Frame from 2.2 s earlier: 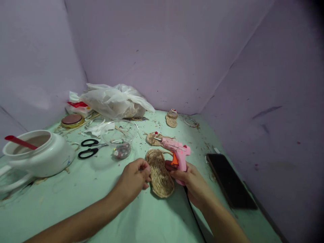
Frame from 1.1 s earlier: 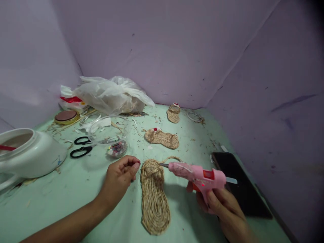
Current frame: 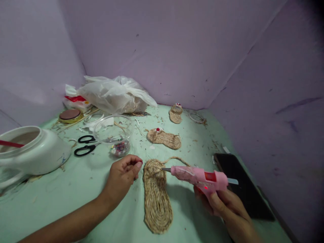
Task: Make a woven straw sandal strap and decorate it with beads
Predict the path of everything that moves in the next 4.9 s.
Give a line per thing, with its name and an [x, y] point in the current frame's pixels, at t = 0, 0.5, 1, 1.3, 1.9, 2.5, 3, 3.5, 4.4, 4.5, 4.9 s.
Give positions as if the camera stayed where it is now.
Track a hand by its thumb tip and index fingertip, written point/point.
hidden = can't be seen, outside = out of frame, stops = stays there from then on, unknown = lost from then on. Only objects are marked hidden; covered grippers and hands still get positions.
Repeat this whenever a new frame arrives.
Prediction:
pink hot glue gun: [204, 180] [203, 180] [210, 171] [202, 142] [195, 140] stops
red bead: [141, 161] [141, 162] [141, 161] [141, 162] [141, 163] [146, 163] [159, 162] [158, 161] [160, 166] stops
left hand: [144, 163]/[142, 164] [144, 162]/[142, 164] [143, 163]/[142, 164] [144, 163]/[142, 164] [144, 164]/[141, 167] [146, 166]/[148, 166] [161, 163]/[162, 164] [160, 164]/[160, 163] [159, 165]/[164, 167] stops
right hand: [207, 191]/[199, 198] [209, 191]/[201, 199] [219, 181]/[204, 185] [204, 145]/[201, 151] [171, 183]/[170, 184] [163, 184]/[165, 184] [165, 173]/[161, 168] [164, 170]/[162, 172] [163, 172]/[161, 172] stops

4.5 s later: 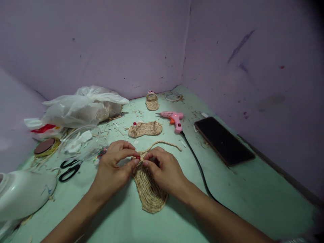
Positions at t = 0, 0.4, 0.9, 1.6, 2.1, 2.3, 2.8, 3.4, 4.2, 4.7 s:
left hand: [136, 157]/[141, 157] [137, 157]/[142, 156] [133, 158]/[136, 148] [135, 174]/[130, 154] [136, 177]/[130, 153] [136, 177]/[129, 153] [136, 177]/[128, 152] [136, 176]/[128, 153] [134, 170]/[136, 162] [132, 171]/[134, 169]
right hand: [147, 161]/[144, 162] [147, 163]/[144, 164] [147, 162]/[144, 163] [153, 152]/[155, 148] [140, 157]/[138, 155] [139, 157]/[138, 157] [141, 160]/[138, 161] [142, 159]/[139, 163] [142, 159]/[140, 164] [140, 161]/[140, 165]

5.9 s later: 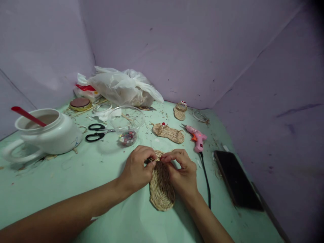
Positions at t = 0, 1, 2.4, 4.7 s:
clear plastic cup of beads: [126, 128] [126, 128] [126, 128] [138, 142]
left hand: [152, 162]/[157, 162] [153, 161]/[157, 162] [106, 116]/[97, 104] [129, 147]/[131, 124]
right hand: [167, 160]/[164, 162] [167, 159]/[164, 162] [184, 149]/[186, 146] [128, 146]/[119, 144]

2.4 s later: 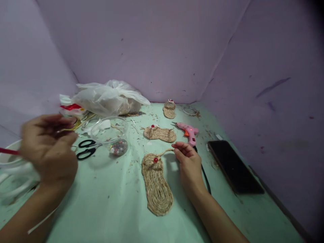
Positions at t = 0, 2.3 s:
clear plastic cup of beads: [114, 138] [126, 152]
left hand: [86, 133]/[75, 124] [119, 158]/[116, 135]
right hand: [174, 149]/[176, 145] [115, 158]/[107, 157]

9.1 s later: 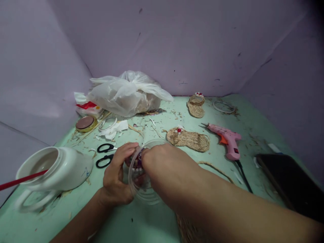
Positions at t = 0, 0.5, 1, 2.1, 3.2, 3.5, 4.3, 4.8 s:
clear plastic cup of beads: [146, 171] [150, 168] [152, 166] [222, 98] stops
left hand: [144, 173]/[139, 148] [141, 172]/[136, 150] [142, 172]/[138, 148] [226, 92]/[220, 89] [315, 109]/[315, 117] outside [164, 154]/[163, 149] [129, 161]/[136, 155]

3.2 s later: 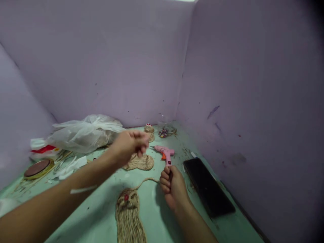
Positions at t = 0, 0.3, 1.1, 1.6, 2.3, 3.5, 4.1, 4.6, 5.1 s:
small white bead: hidden hidden hidden hidden hidden outside outside [100, 224] [103, 226]
left hand: [150, 138]/[148, 142] [157, 84]/[159, 84] [89, 176]/[92, 172] [81, 196]/[90, 189] [77, 192]/[83, 190] outside outside [100, 223]/[103, 226] [103, 224]/[105, 229]
right hand: [166, 167]/[169, 172] [164, 169]/[165, 176] [125, 192]/[133, 214] [99, 201]/[98, 202] [69, 239]/outside outside/[106, 231] outside [164, 168]/[171, 171] [163, 158]/[167, 161]

